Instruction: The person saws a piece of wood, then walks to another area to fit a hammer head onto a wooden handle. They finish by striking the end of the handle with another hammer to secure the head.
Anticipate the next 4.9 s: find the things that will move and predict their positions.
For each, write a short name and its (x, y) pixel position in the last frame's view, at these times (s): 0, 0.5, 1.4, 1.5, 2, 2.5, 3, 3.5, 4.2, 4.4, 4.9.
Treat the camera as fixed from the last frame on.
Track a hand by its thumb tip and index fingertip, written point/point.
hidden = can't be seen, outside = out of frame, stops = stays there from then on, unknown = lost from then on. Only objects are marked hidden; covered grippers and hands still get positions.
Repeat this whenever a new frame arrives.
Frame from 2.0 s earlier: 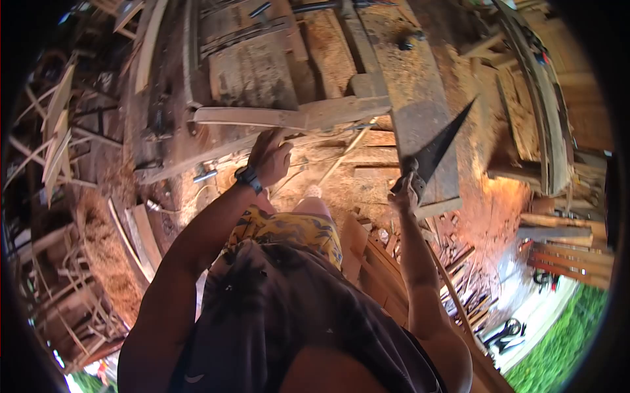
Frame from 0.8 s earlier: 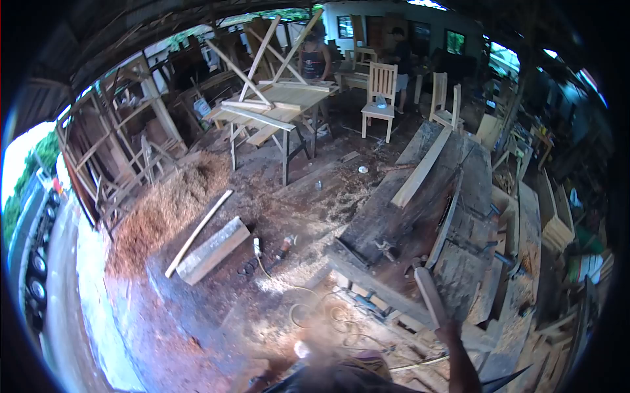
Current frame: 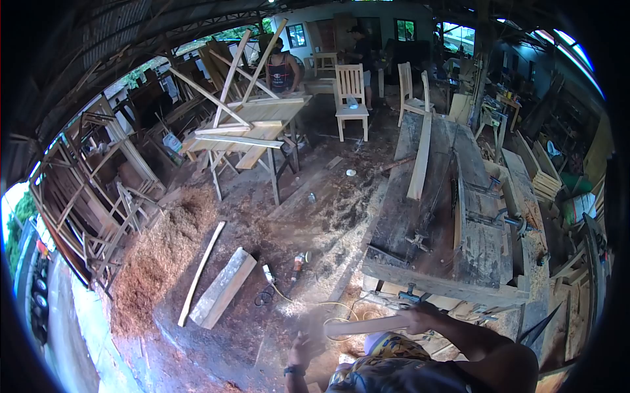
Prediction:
wooden hammer handle: (368, 325) (314, 334) outside outside (268, 373) (227, 351) (206, 288) (221, 248) (214, 218) (218, 219) (204, 223)
metal claw hammer head: hidden hidden hidden hidden hidden hidden hidden (212, 293) (203, 269) (204, 267) (189, 259)
left hand: (298, 333)/(312, 333) (277, 372)/(281, 373) outside outside outside (227, 368)/(230, 373) (193, 339)/(198, 333) (210, 296)/(215, 296) (194, 272)/(202, 274) (198, 268)/(208, 268) (188, 268)/(193, 271)
right hand: (405, 328)/(401, 316) (341, 301)/(321, 290) (413, 242)/(397, 247) (388, 255)/(378, 258) (235, 329)/(219, 333) (160, 333)/(138, 331) (224, 321)/(224, 317) (212, 263)/(214, 264) (205, 241)/(204, 237) (209, 243)/(208, 238) (201, 235)/(205, 237)

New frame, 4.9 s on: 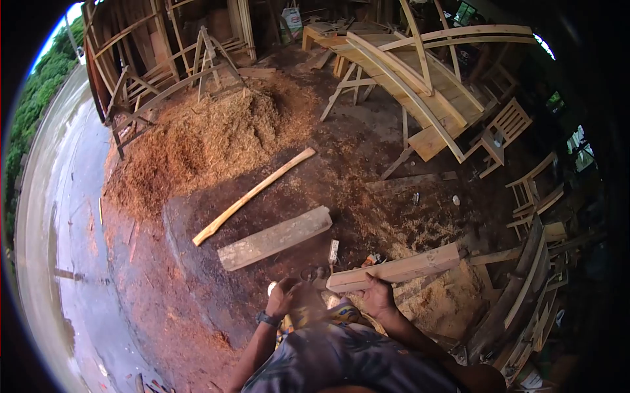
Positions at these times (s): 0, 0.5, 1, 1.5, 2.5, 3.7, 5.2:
wooden hammer handle: (394, 270) (373, 256) (348, 216) (360, 218) (323, 227) (344, 226) (348, 227)
metal claw hammer head: (319, 284) (303, 268) (314, 234) (333, 223) (304, 216) (359, 214) (365, 215)
left hand: (299, 281)/(298, 279) (265, 265)/(261, 262) (283, 262)/(279, 262) (299, 245)/(297, 242) (304, 212)/(307, 213) (294, 218)/(295, 221) (295, 220)/(296, 223)
right hand: (367, 272)/(362, 264) (339, 262)/(344, 252) (330, 225)/(336, 213) (346, 217)/(352, 210) (316, 224)/(316, 214) (345, 218)/(351, 217) (347, 221)/(356, 220)

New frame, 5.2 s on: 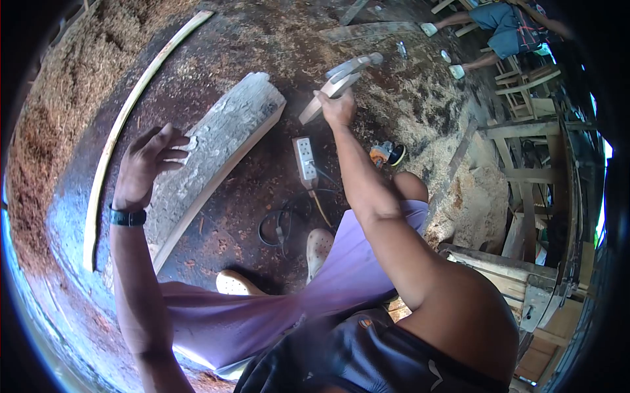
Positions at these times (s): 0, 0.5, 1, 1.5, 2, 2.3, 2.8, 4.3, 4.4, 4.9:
wooden hammer handle: (323, 101) (345, 45) (325, 101) (351, 45) (320, 99) (347, 48) (318, 92) (205, 157) stops
metal claw hammer head: (354, 66) (393, 17) (352, 70) (349, 66) (346, 62) (342, 58) (335, 53) (149, 80) (147, 86) (143, 96)
left hand: (167, 122)/(181, 131) (163, 124)/(175, 132) (164, 124)/(177, 131) (165, 126)/(176, 130) (166, 127)/(178, 135) (166, 126)/(177, 135) (176, 129)/(185, 135) (157, 113)/(160, 91) (153, 115)/(159, 92) (148, 117)/(161, 95)
right hand: (317, 88)/(337, 81) (355, 31)/(375, 26) (322, 89)/(345, 83) (356, 30)/(380, 24) (317, 84)/(338, 78) (348, 35)/(370, 32) (306, 92)/(325, 84) (198, 173)/(207, 113) (197, 176)/(206, 116) (207, 170)/(208, 114)

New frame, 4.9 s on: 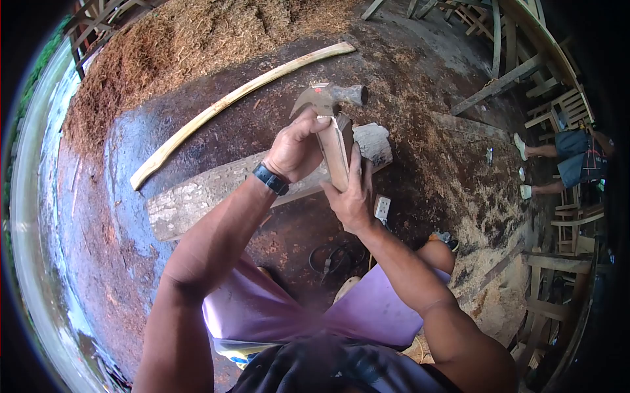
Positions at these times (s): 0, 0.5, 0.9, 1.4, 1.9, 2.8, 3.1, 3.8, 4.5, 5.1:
wooden hammer handle: (339, 172) (334, 170) (330, 173) (335, 172) (333, 184) (328, 189) stops
metal claw hammer head: (325, 96) (316, 94) (317, 95) (330, 96) (335, 102) (329, 108) stops
left hand: (325, 115)/(335, 105) (307, 108)/(327, 96) (314, 122)/(330, 101) (321, 129)/(337, 107) (322, 135)/(341, 114) (318, 137)/(335, 121) stops
right hand: (325, 181)/(355, 141) (324, 179)/(349, 137) (321, 180)/(347, 137) (320, 180)/(351, 138) (316, 183)/(347, 141) (312, 188)/(341, 147) (312, 188)/(342, 146) (312, 187)/(334, 149) (309, 188)/(333, 149) (310, 191)/(339, 149)

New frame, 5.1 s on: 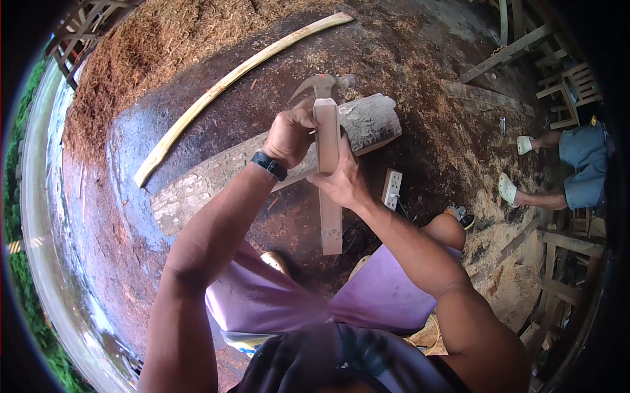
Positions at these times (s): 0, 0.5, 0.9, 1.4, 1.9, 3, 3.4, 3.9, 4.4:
wooden hammer handle: (329, 171) (329, 171) (332, 168) (349, 154) (357, 149) (356, 145) (355, 144) (342, 137) (353, 150)
metal claw hammer head: (322, 84) (321, 83) (312, 83) (309, 86) (296, 93) stops
left hand: (312, 118)/(331, 94) (311, 118)/(330, 95) (305, 108)/(323, 95) (309, 110)/(315, 101) (297, 93)/(323, 101) (286, 84)/(323, 98) (286, 84)/(322, 96) (285, 84)/(316, 94) (296, 85)/(321, 95)
right hand: (312, 173)/(341, 125) (312, 171)/(335, 125) (318, 169)/(347, 122) (345, 162)/(355, 116) (356, 150)/(353, 116) (359, 149)/(352, 116) (358, 151)/(351, 116) (354, 152)/(346, 121) (347, 157)/(346, 121)

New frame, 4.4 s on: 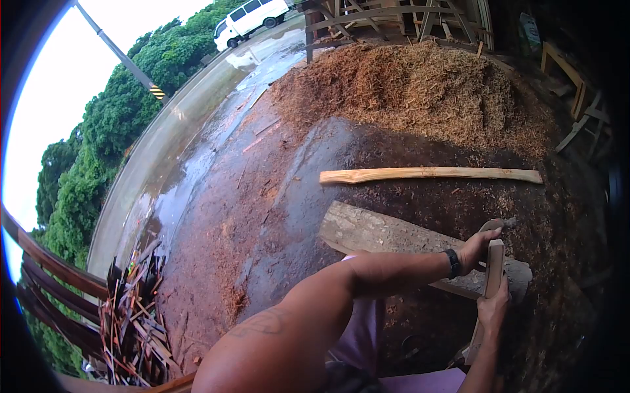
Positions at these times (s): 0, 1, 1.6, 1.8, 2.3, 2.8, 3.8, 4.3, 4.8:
wooden hammer handle: (491, 293) (467, 295) (459, 299) (460, 305) (465, 305) (492, 298) (516, 300) (503, 268) (500, 263)
metal claw hammer head: (494, 227) (488, 233) (486, 233) (488, 233) (501, 235) (541, 234) (469, 259) (452, 235) (451, 231)
left hand: (498, 225)/(501, 241) (494, 206)/(493, 235) (490, 209)/(490, 240) (494, 213)/(492, 247) (498, 230)/(504, 250) (506, 237)/(500, 254) (482, 259)/(480, 258) (464, 238)/(464, 233) (461, 230)/(459, 230)
right hand: (485, 295)/(502, 270) (458, 293)/(488, 270) (456, 292)/(470, 277) (468, 297)/(460, 282) (468, 301)/(462, 284) (501, 284)/(496, 269) (494, 297)/(511, 270) (537, 282)/(555, 275) (543, 295)/(553, 287)

